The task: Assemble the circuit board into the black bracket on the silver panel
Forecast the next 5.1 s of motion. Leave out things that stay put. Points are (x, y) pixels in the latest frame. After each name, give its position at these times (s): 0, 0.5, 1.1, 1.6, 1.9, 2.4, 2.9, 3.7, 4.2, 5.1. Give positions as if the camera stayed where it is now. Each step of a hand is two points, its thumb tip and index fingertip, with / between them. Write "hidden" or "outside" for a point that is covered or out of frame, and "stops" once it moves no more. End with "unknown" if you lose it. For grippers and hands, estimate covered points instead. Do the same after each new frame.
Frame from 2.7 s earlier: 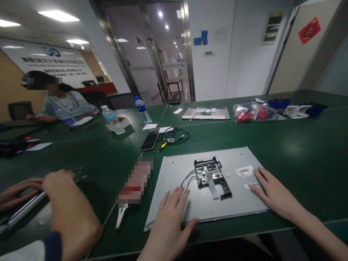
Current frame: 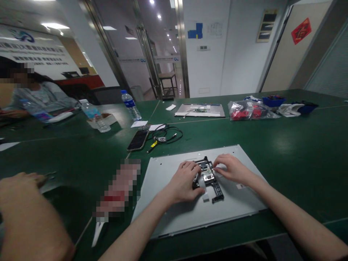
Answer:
right hand: (216, 169)/(215, 170) (207, 185)/(203, 183) (206, 188)/(201, 181) (205, 188)/(201, 180) (205, 186)/(202, 182) (207, 184)/(202, 183) (207, 186)/(203, 185) (207, 187)/(203, 184) (208, 188)/(204, 185) (206, 188)/(202, 180)

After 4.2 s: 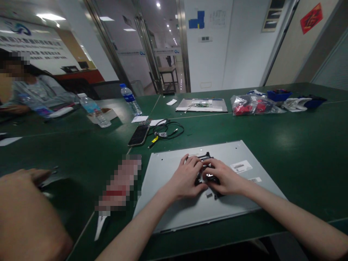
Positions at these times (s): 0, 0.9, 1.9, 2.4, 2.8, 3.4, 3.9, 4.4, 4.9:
right hand: (210, 185)/(206, 182) (208, 185)/(204, 177) (209, 184)/(203, 175) (224, 168)/(222, 165) (222, 165)/(219, 168) (220, 166)/(214, 162) (209, 181)/(205, 178) stops

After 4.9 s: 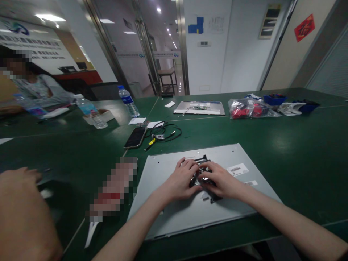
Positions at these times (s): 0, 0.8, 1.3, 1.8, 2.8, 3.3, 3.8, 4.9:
left hand: (203, 189)/(204, 172) (202, 184)/(201, 175) (199, 177)/(200, 176) (201, 177)/(201, 178) (200, 176)/(203, 175) (199, 177)/(200, 172) (199, 176)/(198, 176) (200, 178)/(202, 179)
right hand: (205, 186)/(199, 182) (205, 185)/(199, 168) (203, 190)/(198, 167) (204, 188)/(200, 166) (205, 185)/(201, 174) (205, 185)/(202, 174) (204, 185)/(202, 175) (204, 188)/(200, 167)

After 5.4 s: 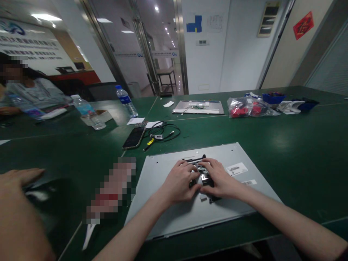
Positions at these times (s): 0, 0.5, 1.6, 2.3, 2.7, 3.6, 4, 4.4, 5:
left hand: (200, 187)/(201, 180) (200, 186)/(201, 180) (198, 183)/(201, 174) (198, 183)/(198, 179) (199, 186)/(199, 177) (198, 187)/(201, 175) (199, 185)/(200, 176) (198, 179)/(201, 173) (194, 175)/(202, 169)

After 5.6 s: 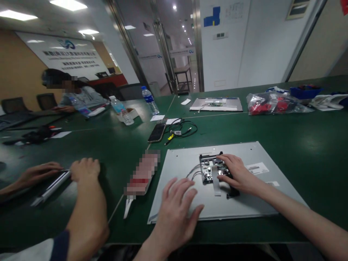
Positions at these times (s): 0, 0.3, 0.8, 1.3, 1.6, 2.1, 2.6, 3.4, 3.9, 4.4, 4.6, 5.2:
circuit board with gray ribbon cable: (214, 173) (214, 173) (214, 174) (214, 174) (214, 174) (214, 173) (214, 173) (214, 173) (213, 173) (213, 171) (215, 169) (217, 167)
left hand: (197, 202)/(198, 192) (156, 215)/(145, 206) (158, 215)/(146, 202) (150, 192)/(137, 176) (148, 179)/(140, 168) (146, 192)/(134, 176) (147, 198)/(135, 182) (152, 197)/(139, 182) (159, 198)/(146, 182) (191, 193)/(188, 181) (210, 177)/(211, 173) (215, 165)/(215, 162)

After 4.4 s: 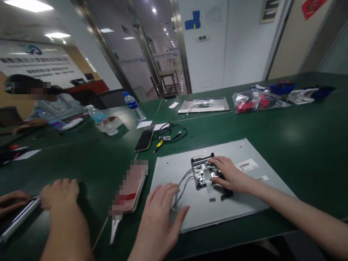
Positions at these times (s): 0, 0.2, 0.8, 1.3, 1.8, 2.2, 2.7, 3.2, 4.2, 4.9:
circuit board with gray ribbon cable: (207, 176) (208, 174) (210, 171) (211, 172) (213, 175) (212, 174) (209, 173) (210, 173) (212, 168) (208, 171)
left hand: (184, 205)/(180, 192) (202, 185)/(204, 179) (207, 170)/(207, 167) (207, 172)/(208, 168) (206, 174)/(209, 169) (207, 171)/(209, 168) (204, 170)/(206, 164) (192, 218)/(183, 178) (207, 186)/(203, 151) (208, 185)/(204, 153)
right hand: (214, 178)/(207, 163) (214, 175)/(208, 164) (214, 177)/(209, 165) (229, 167)/(224, 154) (245, 184)/(242, 164) (233, 171)/(229, 158) (221, 166)/(215, 156) (224, 157)/(219, 150) (219, 161)/(216, 149) (216, 181)/(210, 170)

